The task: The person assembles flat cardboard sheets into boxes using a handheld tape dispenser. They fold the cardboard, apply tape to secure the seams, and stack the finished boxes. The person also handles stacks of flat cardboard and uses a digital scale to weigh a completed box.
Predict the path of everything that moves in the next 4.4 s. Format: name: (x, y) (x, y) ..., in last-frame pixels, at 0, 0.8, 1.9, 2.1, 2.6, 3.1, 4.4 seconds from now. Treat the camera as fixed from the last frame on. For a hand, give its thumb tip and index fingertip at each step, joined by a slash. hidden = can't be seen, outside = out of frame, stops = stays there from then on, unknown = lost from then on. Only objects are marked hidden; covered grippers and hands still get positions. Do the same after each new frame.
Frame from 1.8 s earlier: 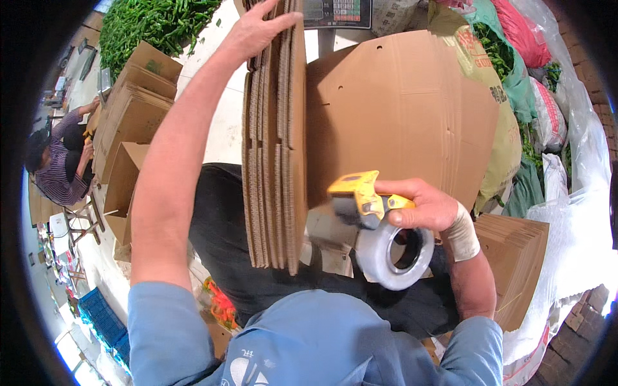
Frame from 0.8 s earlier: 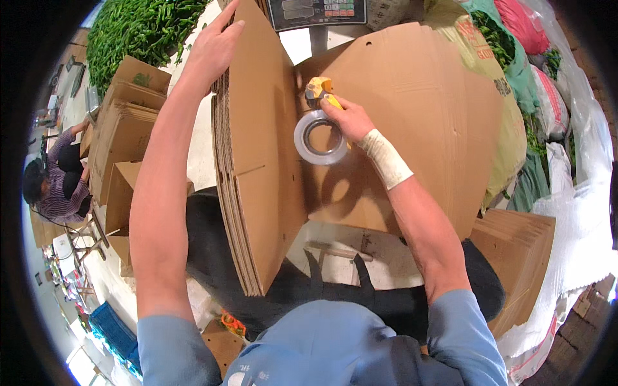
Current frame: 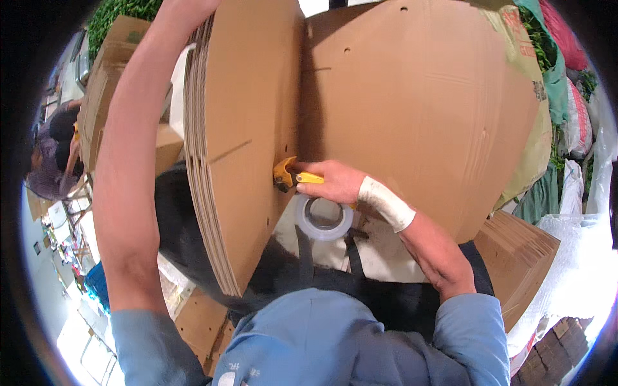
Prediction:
yellow tape dispenser with clear tape roll: (311, 195) (377, 218) (319, 60) (312, 49) (299, 196) (300, 201) (354, 246)
right hand: (298, 187)/(304, 179) (367, 218)/(351, 188) (320, 35)/(321, 41) (310, 23)/(308, 31) (286, 191)/(287, 169) (287, 193)/(287, 177) (363, 246)/(319, 171)

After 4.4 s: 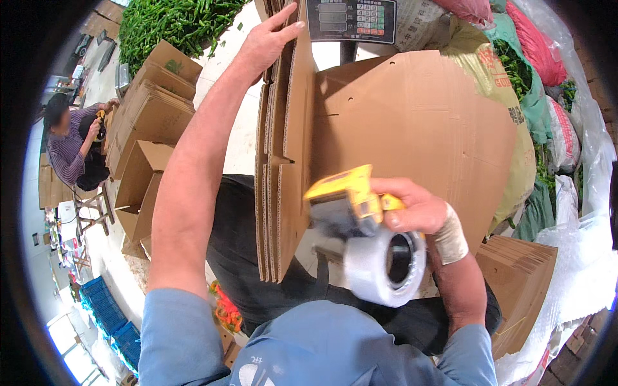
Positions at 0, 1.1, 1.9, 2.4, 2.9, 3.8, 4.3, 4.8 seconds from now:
yellow tape dispenser with clear tape roll: (369, 230) (336, 131) (311, 228) (319, 226) (318, 237) (468, 240) (535, 244) (527, 300)
foldable cardboard box: hidden (272, 161) (261, 172) (267, 170) (267, 170) (280, 145) (275, 140) (274, 136)
left hand: (300, 25)/(294, 6) (271, 30)/(273, 7) (254, 32)/(262, 13) (265, 27)/(274, 10) (270, 24)/(278, 9) (286, 37)/(287, 45) (270, 34)/(279, 42) (271, 30)/(280, 36)
right hand: (376, 220)/(341, 182) (339, 110)/(338, 112) (299, 210)/(299, 198) (305, 215)/(302, 205) (307, 226)/(303, 214) (473, 229)/(465, 210) (542, 243)/(536, 240) (550, 268)/(555, 269)

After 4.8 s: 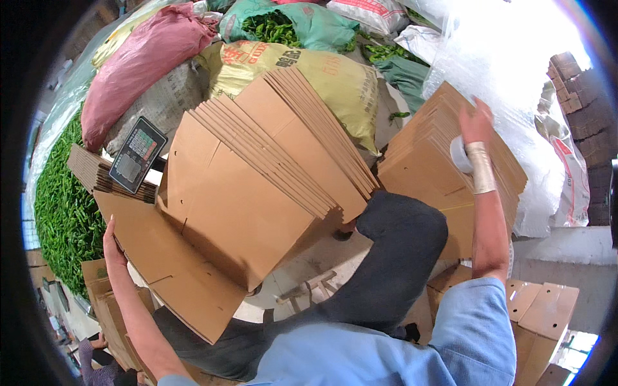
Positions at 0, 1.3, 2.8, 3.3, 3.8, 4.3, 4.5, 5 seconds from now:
yellow tape dispenser with clear tape roll: (461, 154) (471, 147) stops
stack of flat cardboard sheets: (266, 174) (266, 176) (216, 203) (233, 185) (217, 210) (209, 215) (205, 216) (200, 209)
foldable cardboard box: (172, 265) (200, 248) hidden hidden hidden hidden hidden hidden
left hand: (111, 218)/(119, 212) (155, 183)/(156, 183) (132, 227)/(141, 219) (166, 236)/(172, 233) (127, 224)/(145, 206) (138, 231)/(136, 221) (140, 232)/(131, 224) (133, 242)/(143, 228)
right hand: (453, 104)/(461, 97) (292, 193)/(295, 180) (175, 174)/(184, 179) (187, 169)/(198, 162) (183, 164)/(189, 174) (191, 197)/(201, 190) (213, 235)/(209, 206) (238, 209)/(237, 205)

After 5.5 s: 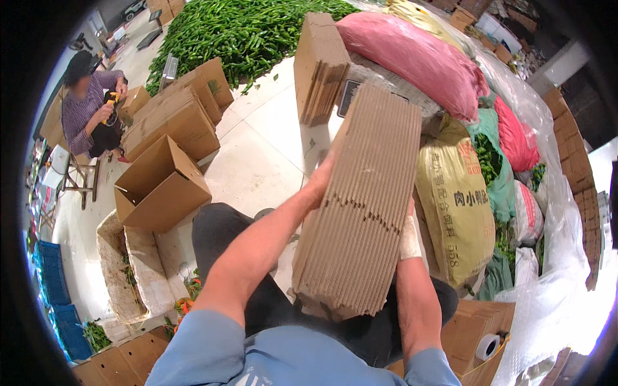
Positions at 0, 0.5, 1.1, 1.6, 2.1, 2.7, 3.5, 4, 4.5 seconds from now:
stack of flat cardboard sheets: (357, 203) (334, 216) (289, 121) (271, 103) (282, 92) (296, 80) (307, 84) stops
foldable cardboard box: hidden hidden hidden hidden hidden hidden (256, 84) (221, 126) (212, 86)
left hand: (335, 152)/(344, 160) (287, 168)/(307, 173) (228, 81)/(246, 83) (251, 118)/(249, 115) (271, 102)/(267, 100) (286, 72)/(269, 77) (255, 110)/(255, 103) (212, 158)/(212, 153) (190, 160)/(187, 150)
right hand: (404, 177)/(390, 179) (370, 191)/(362, 194) (298, 84)/(298, 89) (301, 120)/(303, 119) (300, 104)/(313, 102) (320, 83)/(328, 87) (350, 251)/(352, 232) (350, 243)/(356, 227) (387, 166)/(394, 161)

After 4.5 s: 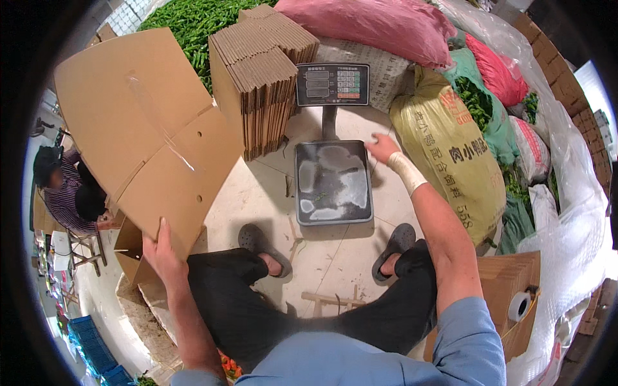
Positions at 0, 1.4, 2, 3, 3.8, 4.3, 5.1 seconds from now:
foldable cardboard box: (150, 140) (143, 156) (239, 143) (338, 188) (347, 180) (347, 163) (341, 175)
digital platform scale: (332, 166) (330, 188) (334, 234) stops
left hand: (158, 220)/(152, 210) (161, 234)/(153, 223) (164, 257)/(158, 234) (228, 145)/(197, 156) (255, 140)/(264, 126) (292, 133)/(288, 96) (322, 179)/(322, 151)
right hand: (364, 144)/(371, 136) (305, 98)/(310, 87) (427, 121)/(427, 111) (422, 170)/(421, 169) (426, 166)/(429, 149) (386, 177)/(380, 166) (358, 145)/(372, 127)

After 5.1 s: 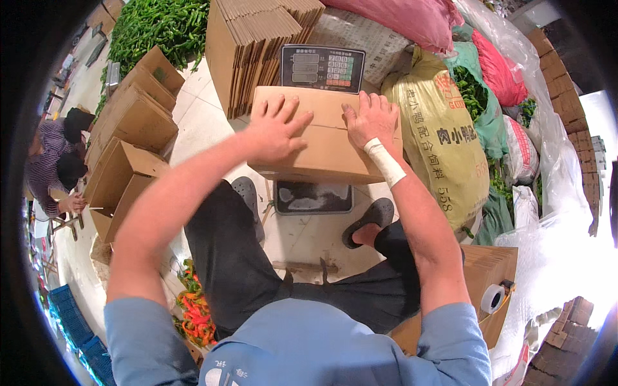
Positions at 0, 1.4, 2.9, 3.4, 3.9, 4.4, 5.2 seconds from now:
yellow tape dispenser with clear tape roll: (495, 297) (495, 297) (501, 275) (362, 114) (364, 126) (360, 120) (358, 122)
foldable cardboard box: (323, 135) (320, 140) (311, 138) (315, 138) (307, 136) (307, 135) (310, 145)
left hand: (302, 136)/(306, 109) (279, 118)/(254, 91) (281, 117)/(273, 105) (279, 120)/(267, 113) (277, 121)/(267, 117) (278, 120)/(267, 117) (315, 97)/(319, 109)
right hand: (345, 106)/(361, 91) (375, 111)/(393, 100) (512, 296)/(519, 292) (386, 134)/(391, 106) (375, 135)/(389, 113) (372, 140)/(389, 106) (373, 142)/(393, 105)

